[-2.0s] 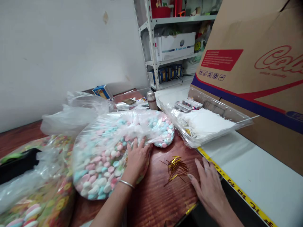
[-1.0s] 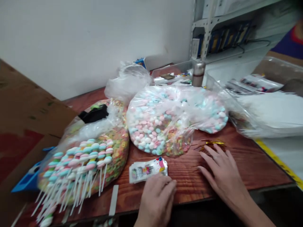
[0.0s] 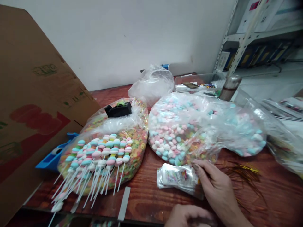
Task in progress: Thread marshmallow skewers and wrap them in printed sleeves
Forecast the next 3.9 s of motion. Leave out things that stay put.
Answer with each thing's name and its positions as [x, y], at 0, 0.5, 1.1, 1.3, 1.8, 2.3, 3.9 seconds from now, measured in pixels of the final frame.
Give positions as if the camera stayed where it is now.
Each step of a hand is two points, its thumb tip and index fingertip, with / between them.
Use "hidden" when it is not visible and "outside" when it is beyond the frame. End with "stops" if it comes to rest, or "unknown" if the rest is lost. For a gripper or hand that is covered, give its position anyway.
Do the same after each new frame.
stack of printed sleeves: [179, 178] [181, 182] [154, 182] stops
clear printed sleeve: hidden [185, 174] [189, 174] [193, 173] [184, 176] [175, 171] [171, 170]
left hand: [207, 225]/[211, 218] [180, 188]/[176, 164] [199, 194]/[207, 190] [187, 166]/[187, 163] [184, 169]/[179, 170] [173, 164]/[173, 168] [167, 164]/[170, 167]
right hand: [197, 168]/[191, 165] [205, 172]/[196, 164] [203, 171]/[198, 174] [204, 177]/[201, 176] [199, 176]/[198, 185] [198, 196]/[202, 176] [193, 189]/[193, 179]

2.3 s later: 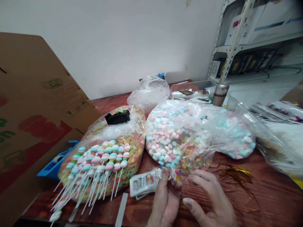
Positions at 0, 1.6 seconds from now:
right hand: [189, 197]/[191, 177] [185, 190]/[185, 181]

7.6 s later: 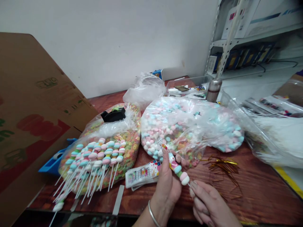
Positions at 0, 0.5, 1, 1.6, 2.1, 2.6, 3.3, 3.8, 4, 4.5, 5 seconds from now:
clear printed sleeve: [168, 156] [167, 155] [168, 155] [176, 161] [171, 156] [169, 158] [180, 159] [179, 158] [176, 161] [172, 161] [193, 172]
pastel marshmallow skewer: [177, 168] [176, 165] [176, 163] [177, 163] [173, 159] [171, 159] [180, 159] [179, 158] [176, 161] [172, 161] [193, 172]
gold twist tie: hidden hidden hidden hidden hidden hidden hidden hidden hidden [214, 184] [233, 189]
left hand: [166, 149]/[175, 154] [171, 148]/[169, 146] [169, 146]/[172, 150] [176, 151]/[180, 154] [170, 147]/[173, 150] [168, 147]/[169, 145] [184, 156]/[188, 158] [187, 166]/[195, 162] [187, 178]/[192, 172] [180, 172]/[180, 175] [186, 180]/[186, 182]
right hand: [191, 180]/[191, 196] [191, 180]/[187, 191] [192, 185]/[189, 185] [187, 179]/[186, 184] [189, 187]/[186, 191] [189, 180]/[189, 191] [188, 171]/[184, 172] [191, 171]/[186, 171] [193, 177]/[188, 186] [223, 202]/[220, 200] [230, 195]/[230, 204]

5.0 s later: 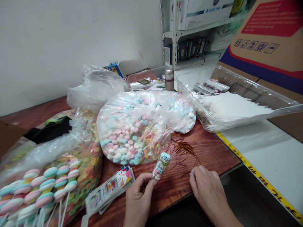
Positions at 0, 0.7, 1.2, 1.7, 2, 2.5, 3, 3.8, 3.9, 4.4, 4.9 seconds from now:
clear printed sleeve: [161, 166] [174, 153] [172, 152] [167, 147] [166, 147] [157, 138] [171, 147] [163, 145] [160, 144] [163, 143] [163, 143]
pastel marshmallow skewer: [161, 166] [174, 153] [172, 152] [167, 147] [166, 147] [157, 140] [170, 148] [163, 145] [160, 144] [163, 144] [162, 145]
gold twist tie: [195, 166] [167, 161] [165, 164] [164, 162] [165, 163] [160, 154] [162, 158] [162, 158] [161, 159] [164, 159] [161, 158]
left hand: [154, 179]/[156, 180] [162, 170]/[167, 158] [161, 171]/[167, 160] [163, 158]/[166, 160] [163, 159]/[166, 160] [157, 155]/[161, 157] [159, 163]/[159, 153] [161, 157]/[163, 156] [161, 157]/[162, 157] [163, 158]/[165, 154] [160, 156]/[161, 159]
right hand: [193, 173]/[194, 180] [175, 176]/[166, 169] [170, 166]/[167, 170] [169, 163]/[168, 166] [167, 161]/[167, 167] [172, 160]/[170, 165] [166, 160]/[167, 167] [166, 160]/[165, 165] [164, 160]/[164, 159] [167, 157]/[167, 164] [166, 160]/[164, 166]

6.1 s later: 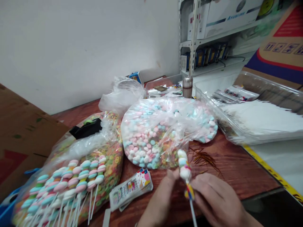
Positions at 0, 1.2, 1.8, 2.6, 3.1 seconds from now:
stack of printed sleeves: [131, 189] [131, 189] [138, 191] [130, 188] [130, 188]
clear printed sleeve: hidden hidden [139, 183] [164, 167] [165, 170]
left hand: [172, 174]/[200, 184] outside [142, 193]/[134, 176] [162, 165]/[165, 161] [161, 163]/[163, 166]
right hand: [194, 190]/[188, 187] [164, 188]/[159, 183] [146, 173]/[148, 180] [178, 169]/[177, 165] [184, 170]/[181, 170]

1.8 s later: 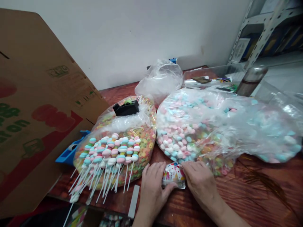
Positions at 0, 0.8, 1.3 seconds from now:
stack of printed sleeves: [171, 180] [165, 174] [165, 174]
clear printed sleeve: [172, 172] [214, 170] [213, 173]
left hand: [174, 183]/[167, 163] [216, 168]/[216, 164] [210, 164]/[207, 167]
right hand: [183, 166]/[182, 173] [239, 181]/[233, 175] [250, 187]/[239, 183]

